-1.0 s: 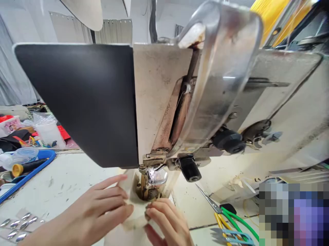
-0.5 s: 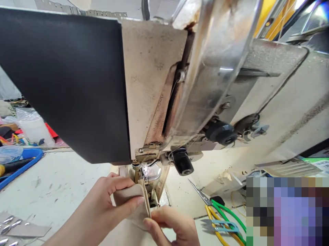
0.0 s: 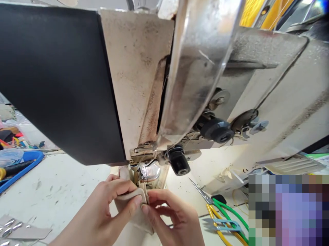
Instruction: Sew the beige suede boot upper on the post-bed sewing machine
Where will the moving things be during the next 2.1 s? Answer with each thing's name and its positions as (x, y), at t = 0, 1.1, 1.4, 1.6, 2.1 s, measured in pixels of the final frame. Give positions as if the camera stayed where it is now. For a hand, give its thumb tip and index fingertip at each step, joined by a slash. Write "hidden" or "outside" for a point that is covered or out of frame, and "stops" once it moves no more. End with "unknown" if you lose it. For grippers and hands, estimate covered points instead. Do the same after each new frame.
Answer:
beige suede boot upper: (135, 208) (138, 208) (140, 209) stops
left hand: (137, 193)/(136, 203) (140, 200)/(146, 195) (140, 198)/(145, 200) (137, 203)/(145, 205) (135, 203)/(146, 202)
right hand: (145, 208)/(143, 204) (148, 207)/(147, 195) (149, 204)/(150, 195) (150, 203)/(152, 193) (153, 204)/(150, 201)

